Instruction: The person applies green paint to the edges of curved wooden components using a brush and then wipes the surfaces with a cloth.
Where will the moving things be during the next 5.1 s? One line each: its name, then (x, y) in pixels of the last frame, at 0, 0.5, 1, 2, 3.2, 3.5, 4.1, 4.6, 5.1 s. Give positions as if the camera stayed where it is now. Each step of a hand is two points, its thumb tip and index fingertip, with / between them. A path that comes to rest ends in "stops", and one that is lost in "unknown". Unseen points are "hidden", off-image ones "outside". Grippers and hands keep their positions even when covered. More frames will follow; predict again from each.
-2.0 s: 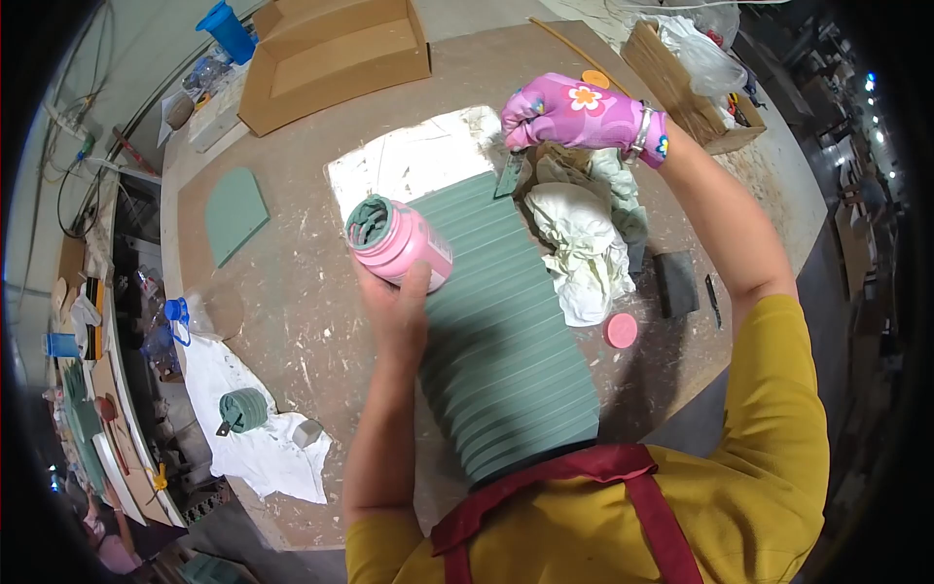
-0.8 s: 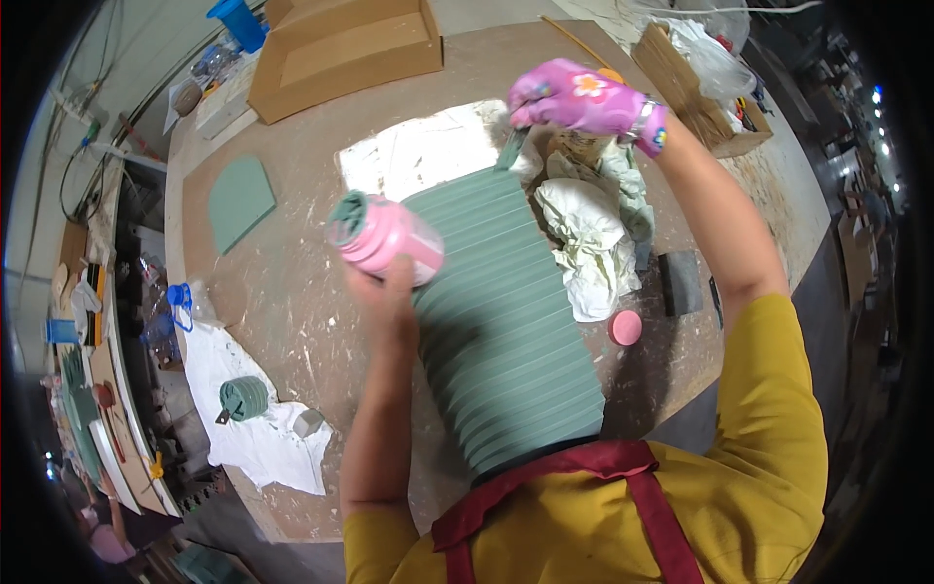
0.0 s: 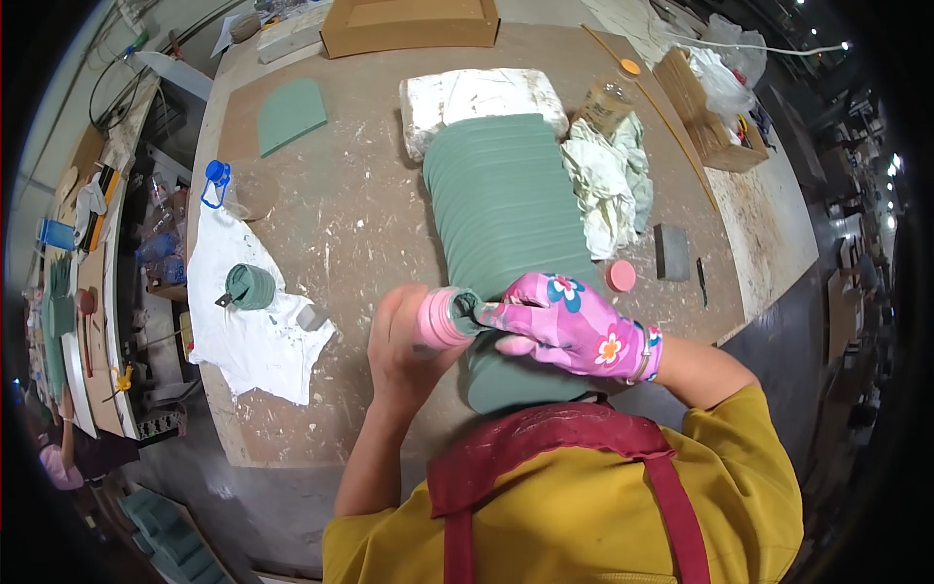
pink jar of green paste: (445, 318) (464, 381) (446, 398) (435, 352) (424, 292) (404, 211) (409, 191) stops
narrow metal scraper blade: (474, 314) (496, 377) (478, 396) (482, 350) (510, 294) (518, 193) (449, 129) (438, 121) (440, 124)
left hand: (462, 337)/(425, 288) (475, 397)/(448, 359) (454, 418)/(437, 379) (448, 376)/(421, 320) (439, 316)/(411, 269) (405, 219)/(398, 195) (395, 195)/(406, 171) stops
right hand: (512, 341)/(484, 317) (534, 394)/(521, 384) (511, 425)/(496, 412) (527, 344)/(527, 341) (550, 315)/(531, 310) (549, 180)/(528, 196) (467, 101)/(454, 106) (440, 104)/(432, 100) (442, 103)/(435, 99)

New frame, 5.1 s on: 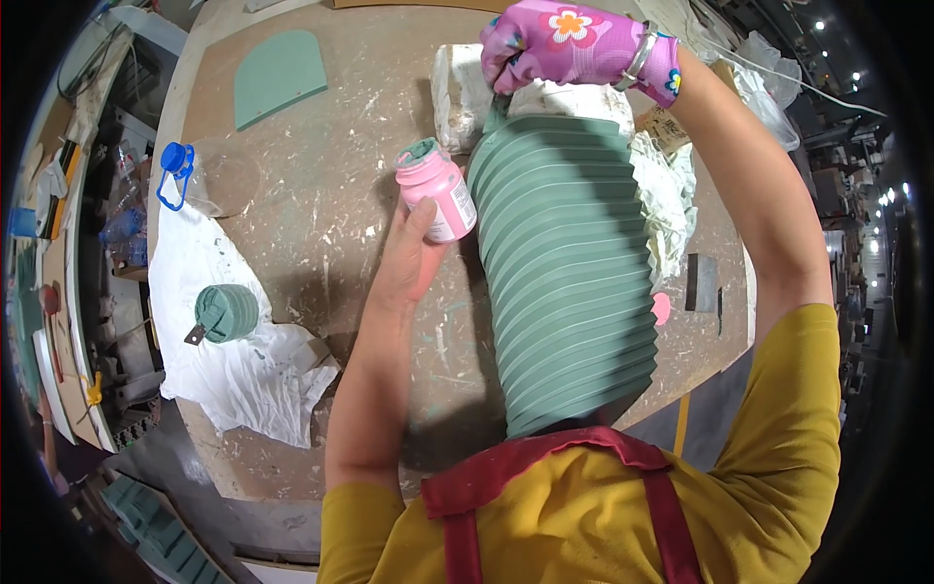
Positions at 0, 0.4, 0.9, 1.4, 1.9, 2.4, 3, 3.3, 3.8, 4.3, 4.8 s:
pink jar of green paste: (436, 191) (435, 190) (434, 190) (397, 200) (455, 296) (459, 297) (432, 315) (452, 382) (547, 455) stops
narrow metal scraper blade: (498, 112) (496, 126) (508, 88) (636, 170) (601, 205) (575, 180) (591, 185) (606, 179) (597, 205) (641, 276) (636, 294)
left hand: (422, 198)/(428, 162) (419, 196)/(426, 161) (415, 192)/(428, 161) (381, 207)/(398, 173) (463, 342)/(455, 262) (468, 344)/(460, 268) (434, 360)/(438, 278) (471, 440)/(443, 313) (555, 507)/(545, 398) (556, 496)/(542, 412) (562, 492)/(538, 404)
right hand: (508, 87)/(494, 78) (510, 106)/(497, 93) (535, 71)/(527, 65) (664, 158)/(654, 155) (615, 197)/(611, 189) (596, 163)/(596, 158) (613, 171)/(604, 161) (626, 169)/(621, 162) (610, 197)/(606, 188) (669, 265)/(662, 254) (666, 280)/(658, 271)

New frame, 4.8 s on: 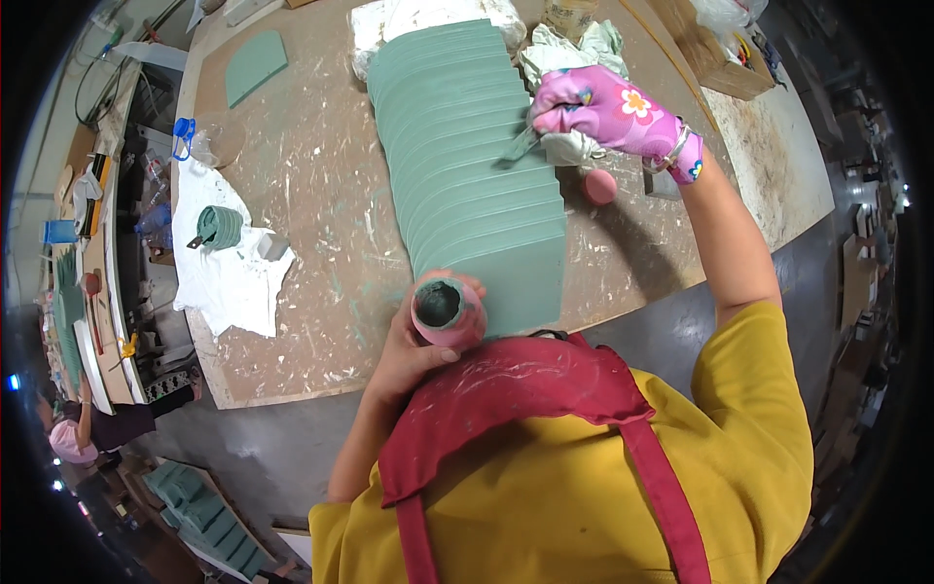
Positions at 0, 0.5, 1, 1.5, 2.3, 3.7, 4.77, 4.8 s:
pink jar of green paste: (447, 312) (450, 313) (451, 314) (448, 313) (447, 313) (445, 308) (493, 314) (498, 312)
narrow metal scraper blade: (521, 145) (530, 122) (519, 135) (503, 114) (526, 113) (559, 208) (603, 207) (602, 214)
left hand: (460, 357)/(448, 270) (463, 363)/(457, 274) (464, 362)/(458, 274) (462, 363)/(461, 279) (459, 364)/(458, 275) (456, 358)/(454, 269) (500, 365)/(489, 281) (504, 362)/(492, 280)
right hand: (547, 124)/(543, 121) (552, 104)/(553, 104) (538, 116)/(539, 111) (519, 99)/(522, 97) (552, 98)/(558, 99) (580, 199)/(579, 190) (632, 218)/(619, 205) (634, 220)/(620, 207)

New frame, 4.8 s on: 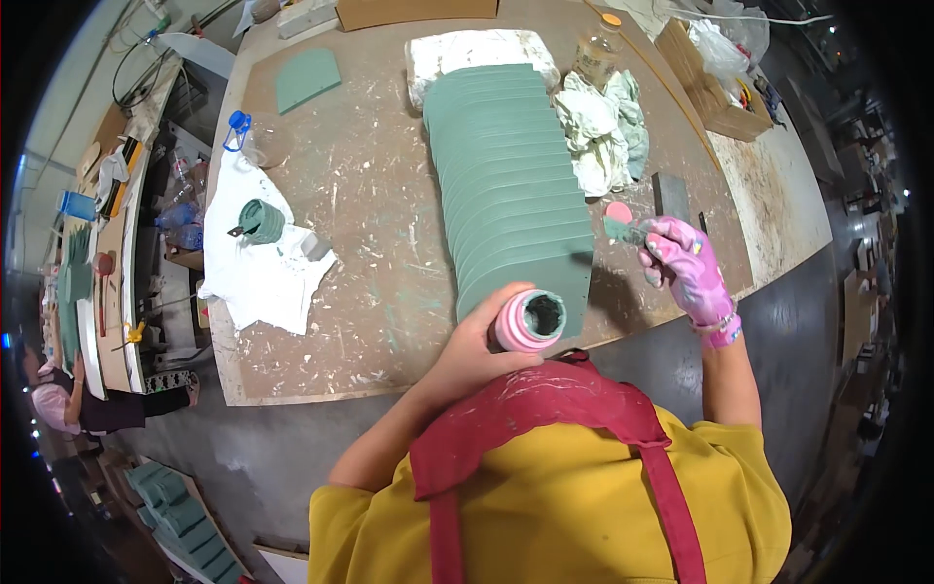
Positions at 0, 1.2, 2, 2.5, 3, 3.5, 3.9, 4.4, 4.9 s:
pink jar of green paste: (530, 320) (683, 213) (683, 107) stops
narrow metal scraper blade: (625, 232) (712, 197) hidden hidden hidden hidden hidden hidden hidden
round pink jar lid: (619, 213) (619, 213) (619, 213) (619, 213) (619, 213) (612, 207) (641, 165) (674, 150) (700, 95)
green-stained cloth: (629, 123) (629, 123) (629, 123) (696, 114) (651, 252) (653, 252) (665, 221) (652, 207) (652, 207)
left hand: (537, 361)/(527, 289) (700, 243)/(678, 177) (502, 275)/(444, 219) (493, 279)/(434, 207) (481, 223)/(435, 195) (458, 232)/(419, 203) (455, 241)/(417, 208) stops
right hand: (651, 237)/(639, 227) (700, 229)/(695, 182) (644, 144)/(642, 115) (752, 104)/(743, 96) (657, 291)/(650, 280) (610, 221)/(613, 203) (641, 175)/(627, 151) (676, 160)/(661, 148) (703, 93)/(694, 89)

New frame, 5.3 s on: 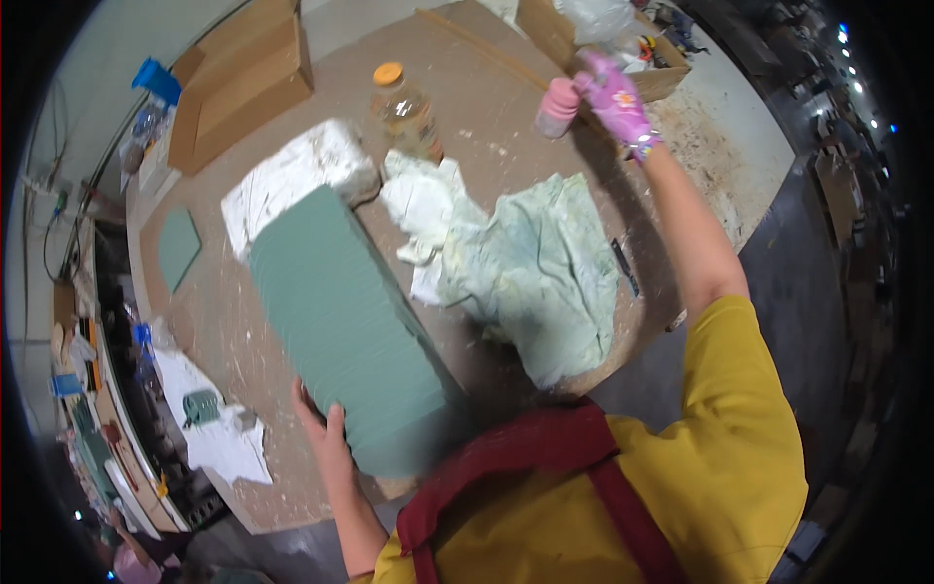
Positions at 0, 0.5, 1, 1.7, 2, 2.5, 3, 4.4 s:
green-stained cloth: (540, 274) (540, 274) (393, 325) (434, 277) (355, 315) (384, 279) (441, 295) (348, 223)
left hand: (337, 404)/(298, 376) (344, 392)/(305, 366) (348, 384)/(307, 346) (352, 386)/(308, 350) (357, 386)/(312, 349) (358, 386)/(311, 348) (336, 371)/(293, 338) (316, 321)/(286, 292)
right hand: (578, 75)/(588, 51) (537, 316)/(557, 239) (390, 319)/(388, 278) (445, 313)/(437, 307) (341, 356)/(341, 332) (382, 354)/(363, 340) (427, 242)/(423, 215) (365, 301)/(352, 285)

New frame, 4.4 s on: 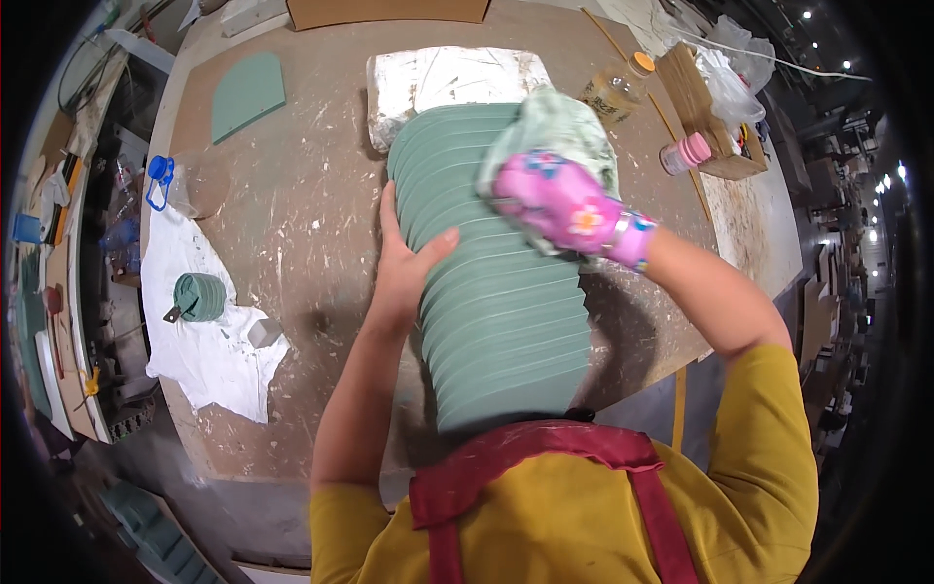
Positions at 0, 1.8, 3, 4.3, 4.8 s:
green-stained cloth: (552, 153) (586, 154) (592, 171) (518, 94) (524, 92)
plastic bottle with orange cap: (617, 89) (617, 89) (665, 102) (673, 100) (673, 100)
left hand: (457, 234)/(398, 189) (437, 183)/(409, 157) (420, 188)/(389, 158) (436, 185)/(402, 158) (437, 187)/(404, 158)
right hand: (522, 235)/(508, 214) (568, 149)/(563, 136) (677, 66)/(683, 67) (516, 132)/(509, 111) (536, 116)/(526, 102)

